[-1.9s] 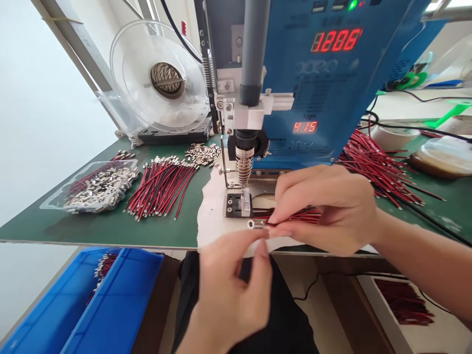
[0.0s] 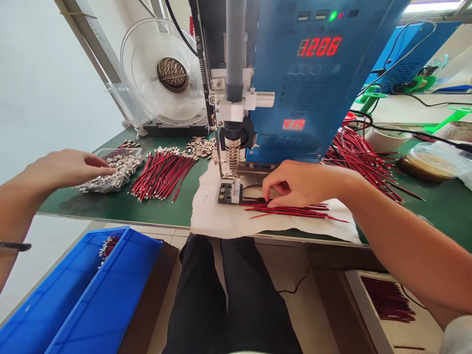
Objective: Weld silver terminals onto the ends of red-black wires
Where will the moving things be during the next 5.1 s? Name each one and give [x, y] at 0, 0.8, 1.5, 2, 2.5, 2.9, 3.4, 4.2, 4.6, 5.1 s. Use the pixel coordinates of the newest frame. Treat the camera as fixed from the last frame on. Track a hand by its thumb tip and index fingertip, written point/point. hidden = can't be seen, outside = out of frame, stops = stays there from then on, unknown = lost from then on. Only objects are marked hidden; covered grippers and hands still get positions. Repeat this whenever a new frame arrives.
red-black wire: hidden hidden hidden hidden hidden [274, 182] [274, 183] [266, 178] stops
left hand: [120, 171]/[106, 171] [135, 152]/[124, 154] [204, 191]/[212, 190] [199, 193]/[201, 198] [193, 194]/[197, 198] [204, 188]/[203, 191] [226, 166]/[222, 170] [230, 180]/[228, 182] stops
right hand: [269, 204]/[270, 205] [266, 197]/[268, 198] [266, 198]/[269, 200] [269, 197]/[273, 199] [270, 189]/[273, 191] [268, 186]/[268, 186] [256, 193]/[260, 193] [249, 178]/[247, 184] [243, 180]/[244, 188] [243, 180]/[244, 190]

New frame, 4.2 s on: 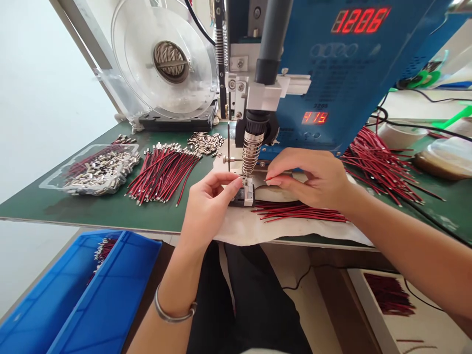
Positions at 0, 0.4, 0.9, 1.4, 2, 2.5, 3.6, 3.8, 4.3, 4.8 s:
red-black wire: [289, 179] [282, 180] [281, 181] stops
right hand: [270, 179]/[265, 185] [259, 181]/[258, 189] stops

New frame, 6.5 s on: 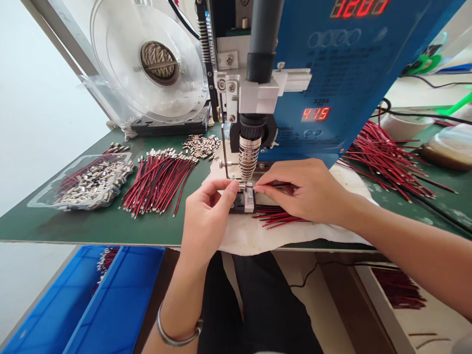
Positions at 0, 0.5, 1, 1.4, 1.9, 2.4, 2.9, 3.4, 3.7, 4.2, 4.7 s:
left hand: [239, 183]/[236, 190] [240, 186]/[236, 192] [240, 185]/[237, 191] [213, 188]/[214, 204] [217, 191]/[217, 211] stops

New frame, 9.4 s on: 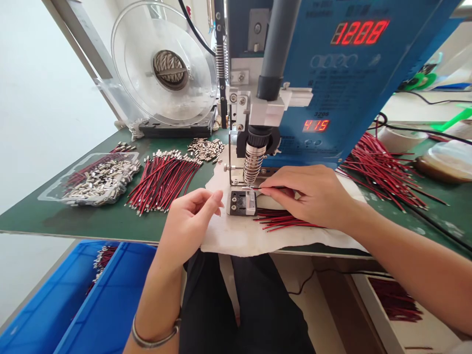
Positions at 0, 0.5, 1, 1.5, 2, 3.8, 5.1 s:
red-black wire: [285, 190] [284, 190] [285, 192] [285, 193] [284, 208] hidden hidden
silver terminal: [243, 189] [242, 189] [242, 189] [244, 191] [231, 206] hidden hidden
left hand: [219, 195]/[220, 214] [220, 196]/[220, 214] [219, 195]/[220, 214] [219, 195]/[219, 214] [254, 243]/[260, 246] [217, 195]/[195, 219] [116, 177]/[117, 170]
right hand: [268, 186]/[262, 195] [267, 187]/[263, 195] [269, 188]/[264, 195] [267, 190]/[264, 198] [263, 207]/[247, 213] unknown

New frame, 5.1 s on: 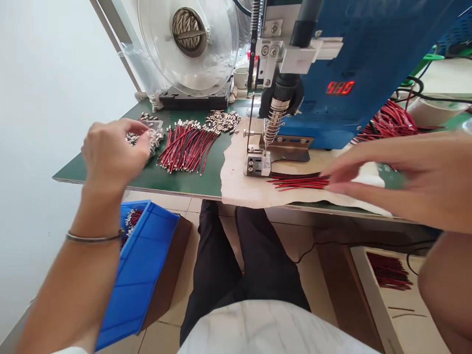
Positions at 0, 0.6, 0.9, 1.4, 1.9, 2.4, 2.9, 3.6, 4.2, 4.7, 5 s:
silver terminal: hidden hidden hidden hidden hidden [237, 158] [242, 167] [247, 166] [249, 143] [252, 137] [258, 149]
left hand: [150, 136]/[148, 132] [151, 143]/[145, 146] [142, 142]/[143, 148] [140, 153]/[141, 146] [141, 144]/[138, 141] [240, 160]/[237, 167] [246, 166]/[243, 174] [248, 165]/[245, 169] [253, 141]/[249, 148] [254, 134]/[245, 141] [260, 144]/[251, 152]

